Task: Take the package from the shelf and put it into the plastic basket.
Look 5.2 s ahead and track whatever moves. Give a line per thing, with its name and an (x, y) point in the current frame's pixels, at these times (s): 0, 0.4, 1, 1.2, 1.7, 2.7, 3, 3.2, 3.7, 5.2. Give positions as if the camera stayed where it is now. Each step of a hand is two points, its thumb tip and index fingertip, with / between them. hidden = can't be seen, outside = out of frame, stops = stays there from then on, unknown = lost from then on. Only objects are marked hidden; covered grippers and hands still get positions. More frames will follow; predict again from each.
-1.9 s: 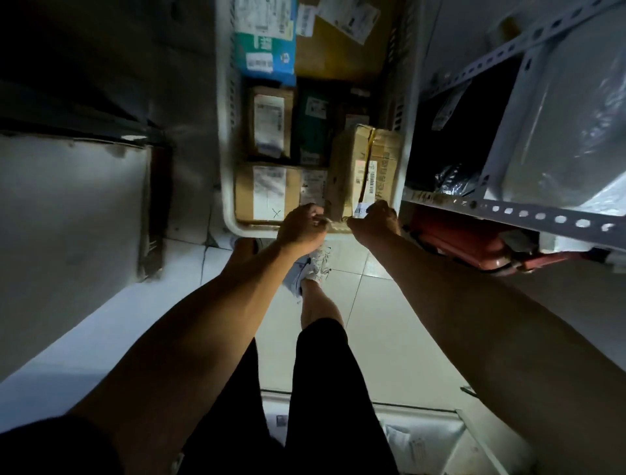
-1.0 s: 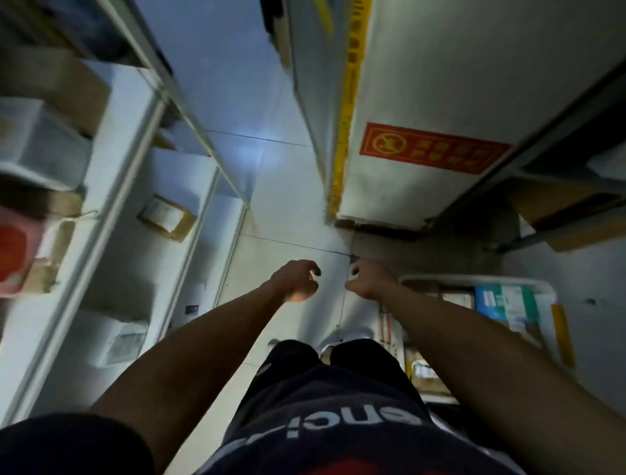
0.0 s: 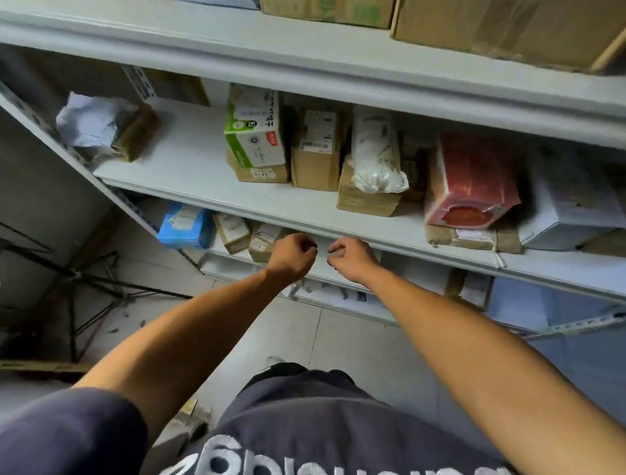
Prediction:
green and white carton: (254, 125) (254, 125) (253, 137) (261, 143) (263, 196) (471, 451) outside outside outside outside
left hand: (311, 250)/(314, 250) (240, 174)/(229, 165) (211, 131)/(227, 147) (223, 142)/(234, 157) (233, 228)/(239, 214) (428, 421)/(444, 407) outside outside outside outside
right hand: (329, 261)/(327, 254) (270, 188)/(280, 172) (276, 136)/(272, 146) (282, 152)/(280, 165) (273, 199)/(290, 197) outside outside outside outside outside

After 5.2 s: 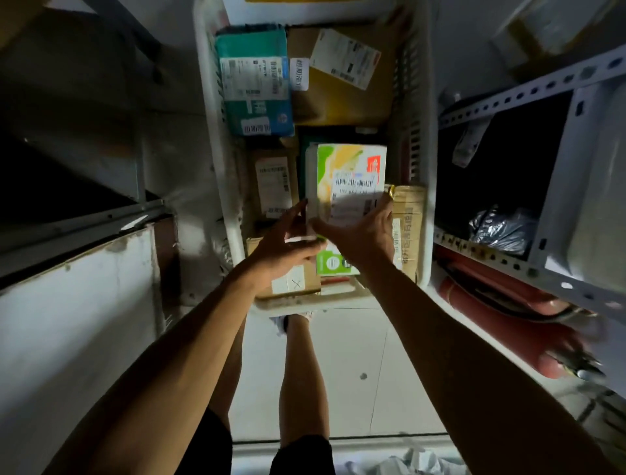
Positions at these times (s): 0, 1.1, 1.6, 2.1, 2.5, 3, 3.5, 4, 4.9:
green and white carton: (347, 191) (315, 171) (315, 171) hidden hidden hidden hidden hidden hidden
left hand: (326, 247)/(308, 201) (273, 233)/(273, 224) (246, 467)/(236, 420) outside outside outside outside outside outside
right hand: (306, 221)/(371, 196) (308, 214)/(315, 205) (308, 447)/(309, 395) outside outside outside outside outside outside

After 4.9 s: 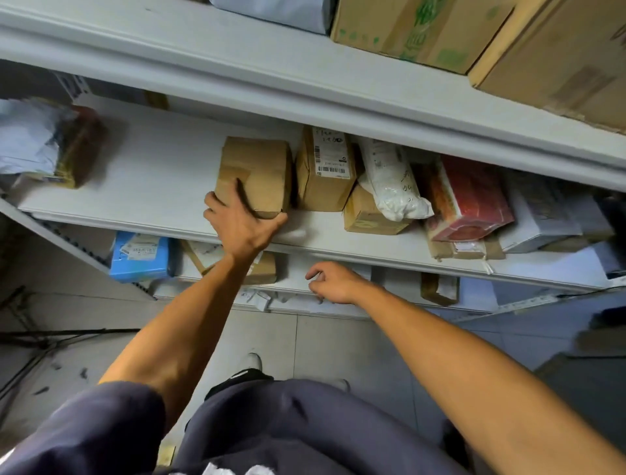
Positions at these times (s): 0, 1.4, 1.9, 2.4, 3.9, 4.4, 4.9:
brown box with 9410 sticker: (254, 176) (307, 279) (270, 266) (259, 279) (188, 171) (191, 166) (192, 164)
brown box with handwritten label: (326, 168) (326, 168) (326, 168) (326, 168) (326, 168) (325, 171) (298, 213)
left hand: (285, 214)/(238, 186) (279, 270)/(287, 276) (233, 282)/(258, 272) (228, 313)/(222, 266) (183, 206)/(156, 181) (186, 206)/(154, 207) (276, 233)/(254, 175)
right hand: (310, 284)/(305, 278) (334, 245)/(320, 257) (302, 252)/(298, 248) (275, 302)/(282, 265) (271, 185)/(289, 162) (301, 178)/(352, 164) (307, 239)/(326, 197)

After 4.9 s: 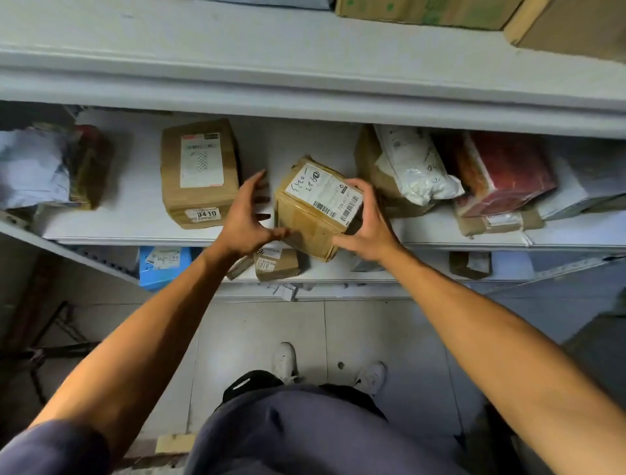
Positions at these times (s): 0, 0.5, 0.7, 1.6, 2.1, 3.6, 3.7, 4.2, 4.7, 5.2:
brown box with handwritten label: (316, 208) (315, 218) (308, 235) (316, 258) (319, 255) (302, 171) (300, 171) (294, 175) stops
white bubble mailer: (416, 165) (416, 165) (416, 165) (416, 165) (416, 165) (416, 165) (416, 165) (406, 174) (361, 248) (360, 266)
left hand: (297, 234)/(267, 174) (295, 242)/(293, 189) (294, 232)/(293, 208) (306, 229)/(292, 251) (309, 244)/(292, 249) (290, 184)/(274, 175) (287, 185)/(271, 179) (338, 225)/(333, 234) (366, 256)/(350, 239) (351, 289)/(357, 262)
right hand: (330, 237)/(344, 188) (326, 257)/(351, 201) (324, 244)/(335, 217) (338, 234)/(323, 251) (340, 239)/(328, 252) (340, 190)/(347, 173) (371, 173)/(377, 158) (387, 194)/(418, 189) (348, 290)/(381, 268) (352, 302)/(359, 278)

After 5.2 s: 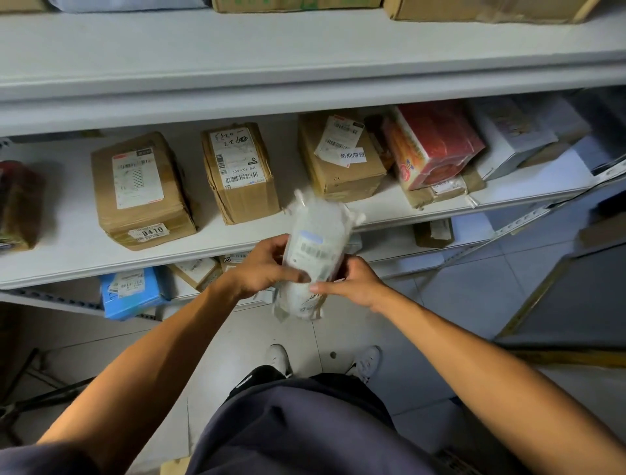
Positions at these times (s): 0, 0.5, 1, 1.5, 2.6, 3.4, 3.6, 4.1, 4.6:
white bubble mailer: (314, 255) (315, 287) (303, 222) (291, 167) (290, 186) (290, 186) (290, 186) hidden hidden
brown box with overlapping labels: (341, 155) (341, 155) (341, 155) (341, 155) (358, 186) (480, 308) (548, 350) outside outside
left hand: (306, 279)/(310, 252) (310, 280)/(311, 260) (296, 218)/(289, 211) (279, 202)/(278, 199) (334, 215)/(329, 220) (448, 305)/(436, 299) (518, 332)/(499, 320) outside outside
right hand: (310, 291)/(316, 267) (323, 271)/(318, 250) (315, 238)/(318, 220) (291, 190)/(305, 166) (337, 234)/(379, 200) (494, 311)/(489, 300) (555, 362)/(549, 352) outside outside

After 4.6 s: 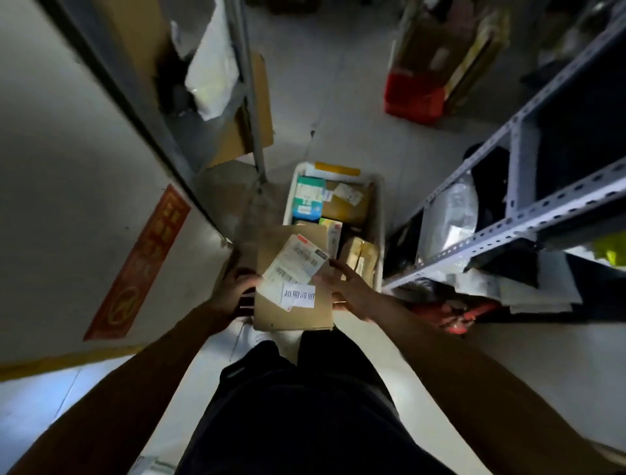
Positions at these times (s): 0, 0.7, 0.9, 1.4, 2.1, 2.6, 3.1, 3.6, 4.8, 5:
brown box with overlapping labels: (293, 277) (324, 240) (327, 220) (332, 181) (322, 174) (320, 177) (320, 177) (320, 177) hidden hidden
left hand: (268, 278)/(261, 277) (305, 232)/(306, 227) (313, 210)/(315, 209) (311, 179)/(308, 185) (300, 178)/(303, 178) (311, 163)/(312, 167) (372, 211)/(372, 212) (416, 337)/(417, 337) outside outside
right hand: (315, 281)/(323, 263) (338, 245)/(349, 242) (339, 228)/(349, 231) (332, 185)/(346, 199) (310, 184)/(316, 188) (334, 179)/(333, 179) (375, 239)/(379, 241) (417, 369)/(418, 364) outside outside

